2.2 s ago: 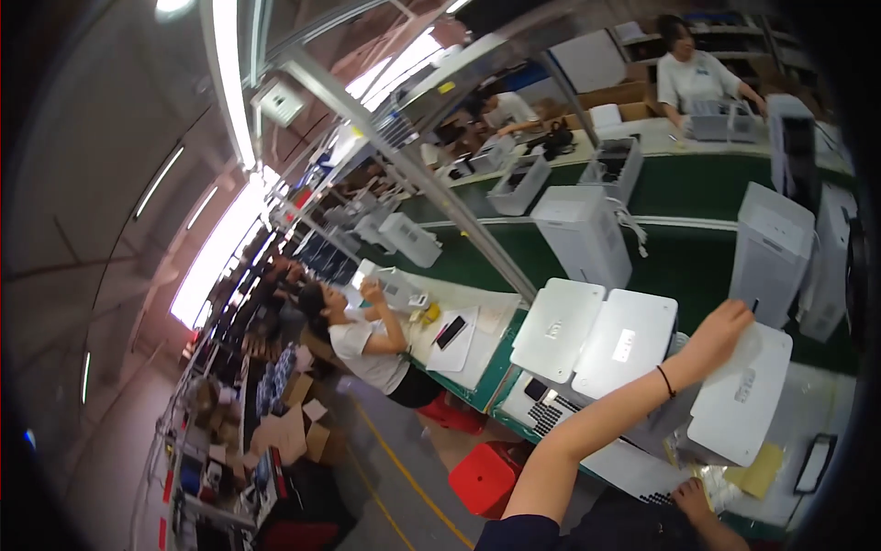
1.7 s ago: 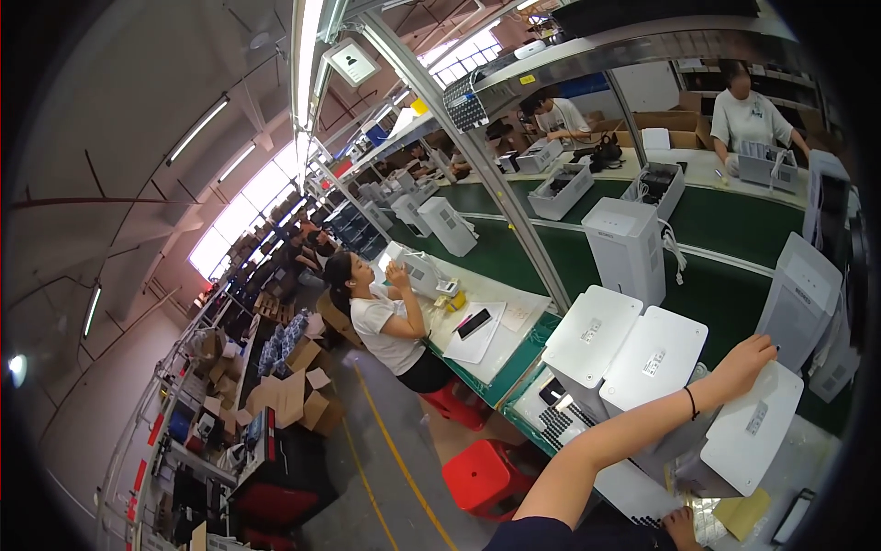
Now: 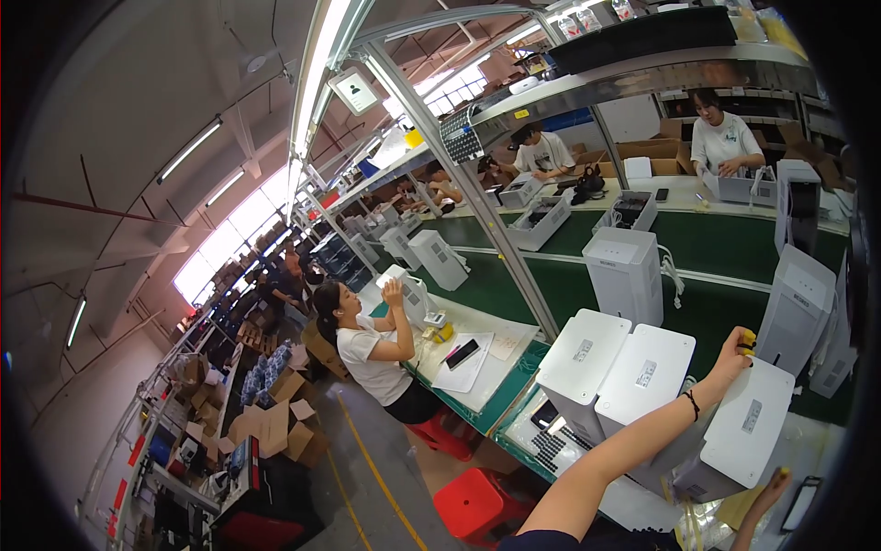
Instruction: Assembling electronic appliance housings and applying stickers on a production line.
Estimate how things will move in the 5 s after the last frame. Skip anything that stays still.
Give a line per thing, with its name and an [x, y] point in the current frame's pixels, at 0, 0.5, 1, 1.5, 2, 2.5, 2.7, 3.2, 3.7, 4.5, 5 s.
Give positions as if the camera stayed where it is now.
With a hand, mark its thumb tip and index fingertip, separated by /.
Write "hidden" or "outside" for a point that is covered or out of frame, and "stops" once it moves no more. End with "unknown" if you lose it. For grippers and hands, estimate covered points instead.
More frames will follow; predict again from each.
white appliance housing: [741, 424] [744, 425] [743, 424] [743, 423] [743, 410] [736, 425] [750, 424] [762, 421] stops
left hand: [745, 366]/[748, 338] [754, 363]/[761, 333] [755, 361]/[763, 330] [747, 418]/[750, 400] [702, 479]/[718, 465] [717, 480]/[727, 467] [717, 485]/[728, 474] [696, 462]/[703, 453] [693, 460]/[697, 450] [696, 453]/[699, 448] [695, 459]/[697, 420]
right hand: [776, 473]/[780, 471] [804, 399]/[807, 391] [791, 382]/[795, 372] [793, 386]/[797, 378] [787, 392]/[791, 382] [795, 389]/[796, 381] [798, 394]/[799, 383] [785, 394]/[791, 388] [784, 397]/[787, 392] [777, 385]/[790, 373] [773, 437]/[781, 433]

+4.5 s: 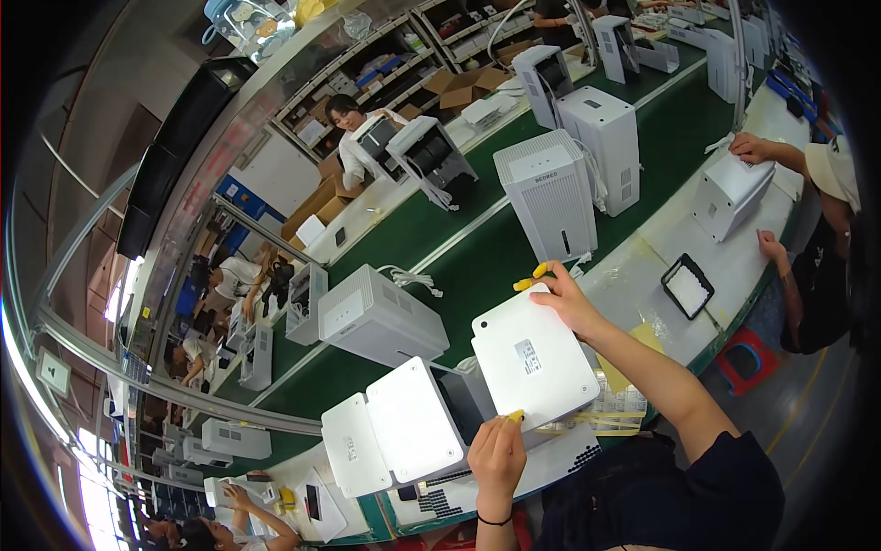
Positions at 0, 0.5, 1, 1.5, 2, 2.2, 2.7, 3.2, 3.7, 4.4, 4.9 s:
white appliance housing: [533, 358] [533, 357] [531, 356] [532, 356] [526, 356] [509, 325] [480, 232] [507, 208] stops
white appliance housing: [546, 196] [546, 196] [546, 196] [546, 196] [546, 196] [546, 196] [546, 196] [556, 154] [594, 189] [631, 306] [525, 370]
left hand: [518, 422]/[512, 422] [523, 424]/[486, 407] [522, 418]/[491, 397] [522, 417]/[491, 398] [511, 416]/[478, 400] [488, 432]/[458, 417] [503, 421]/[489, 404] [529, 396]/[519, 385] [535, 386]/[541, 378] [469, 382]/[474, 359] [512, 414]/[478, 398]
right hand: [532, 298]/[535, 275] [571, 339]/[576, 328] [591, 398]/[592, 383] [592, 411]/[592, 395] [549, 343]/[546, 320] [502, 280]/[498, 281] [488, 206]/[489, 198] [537, 133]/[546, 132] [581, 164]/[603, 182] [706, 194]/[689, 227] [564, 318]/[558, 317]

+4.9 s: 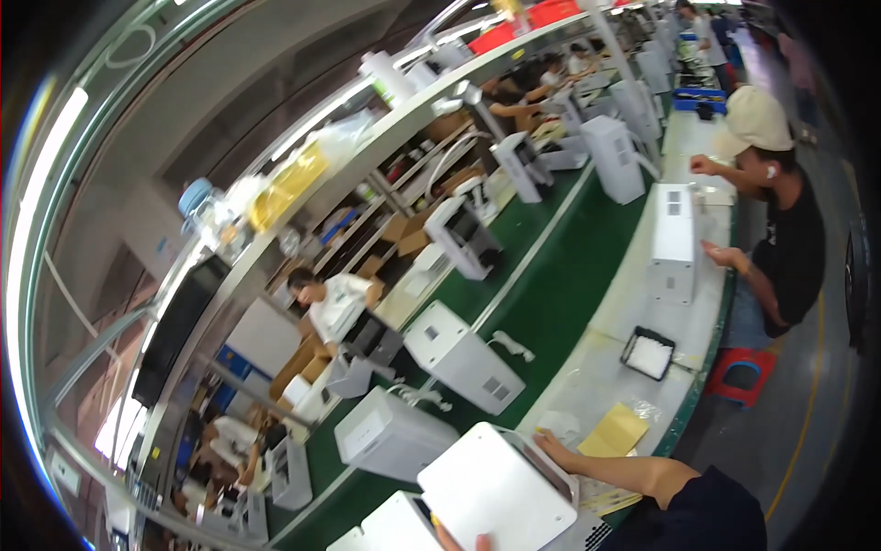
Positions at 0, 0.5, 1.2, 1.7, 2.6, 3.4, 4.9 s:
white appliance housing: [498, 493] [483, 497] [485, 507] [485, 507] [485, 507] [485, 507] [465, 516]
left hand: [484, 533]/[455, 526] [474, 523]/[439, 518] outside outside/[567, 538] [578, 538]/[570, 526] [581, 537]/[576, 525] [406, 523]/[382, 517]
right hand: [533, 437]/[530, 437] [500, 406]/[492, 388] unknown

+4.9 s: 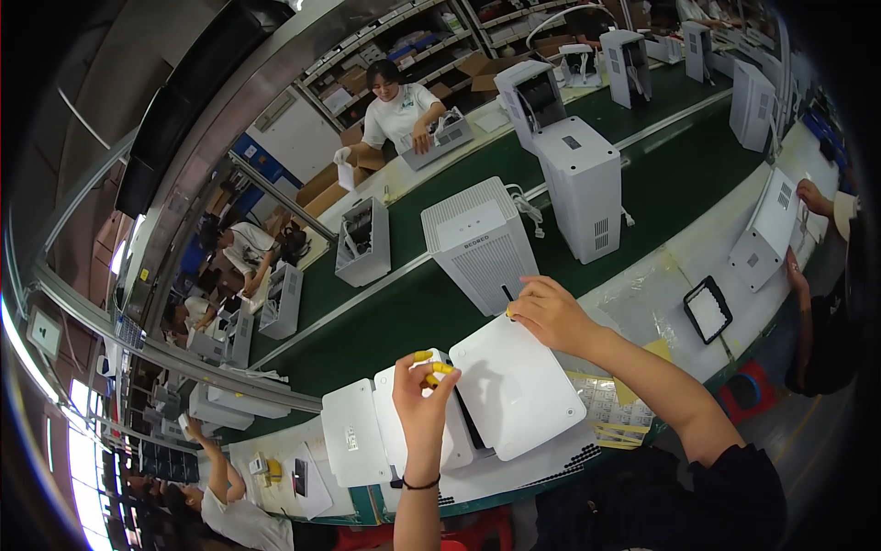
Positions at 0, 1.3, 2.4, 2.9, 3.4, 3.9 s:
white appliance housing: [516, 386] [496, 388] [488, 391] [487, 390] stops
yellow-backed label sheet: [655, 353] [655, 353] [655, 353] [655, 353] [655, 353] [626, 380]
left hand: [460, 378]/[429, 361] [449, 436]/[427, 422] [472, 467]/[418, 451] [479, 459]/[426, 442] [471, 468]/[453, 459] [472, 473]/[461, 469]
right hand: [517, 319]/[516, 313] [543, 404]/[547, 391] [548, 440]/[549, 422] [545, 438]/[546, 426] [545, 436]/[545, 425] [646, 375]/[659, 367]

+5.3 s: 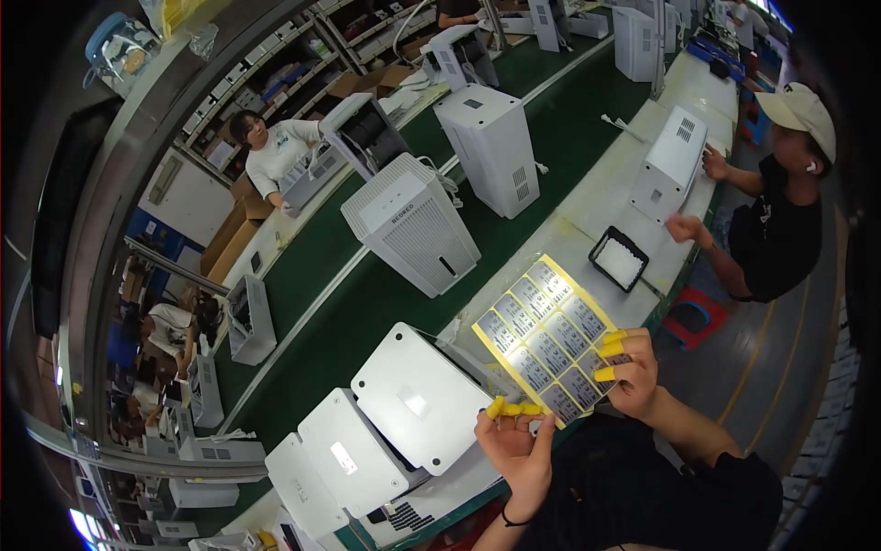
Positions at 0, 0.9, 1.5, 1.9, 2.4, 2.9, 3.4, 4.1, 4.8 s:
yellow-backed label sheet: [548, 340] [524, 346] [563, 425] [557, 448] [538, 456] [534, 455] [506, 466] [480, 472] [497, 463]
left hand: [556, 421]/[498, 402] [524, 427]/[472, 417] [553, 432]/[546, 404] [544, 439]/[552, 419] [530, 452]/[538, 444] [517, 470]/[523, 470] [489, 466]/[501, 447] [465, 471]/[473, 456] [493, 480]/[497, 464]
right hand: [604, 377]/[608, 380] [585, 373]/[578, 341] [564, 425]/[570, 407] [553, 431]/[556, 407] [538, 440]/[542, 426] [537, 435]/[540, 424] [520, 434]/[524, 427] [511, 431]/[511, 429] [406, 397]/[394, 380]

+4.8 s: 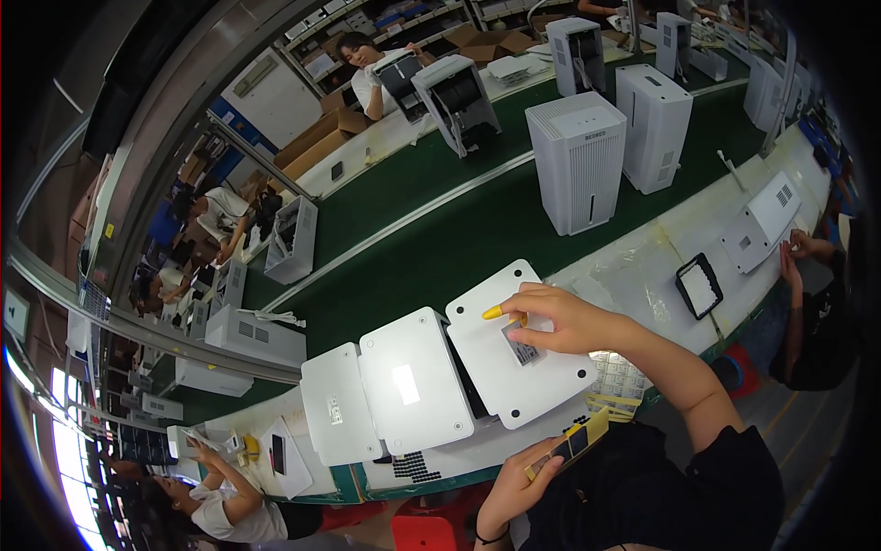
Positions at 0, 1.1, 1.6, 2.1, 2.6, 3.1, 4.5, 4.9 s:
white appliance housing: [520, 344] [520, 344] [519, 343] [455, 247] [480, 204] [505, 185] stops
white appliance housing: [577, 163] [577, 163] [577, 163] [577, 163] [577, 163] [583, 126] [648, 308] [592, 330]
yellow-backed label sheet: [574, 442] [571, 436] [569, 432] [561, 435] [558, 416] [557, 387] hidden hidden
silver label sticker: [520, 343] [518, 348] [513, 345] [433, 226] [470, 182] [491, 146] stops
left hand: [556, 459]/[562, 443] [557, 450]/[561, 432] [556, 446]/[560, 428] [548, 448]/[551, 443] [546, 424]/[550, 421] [538, 385]/[537, 385] [554, 354]/[566, 339] [506, 359]/[520, 339]
right hand: [512, 342]/[500, 321] [513, 347]/[501, 331] [540, 329]/[542, 282] [456, 212]/[462, 188] [491, 173]/[499, 156] [557, 104]/[559, 102] [762, 206]/[747, 259] [643, 276]/[631, 272]

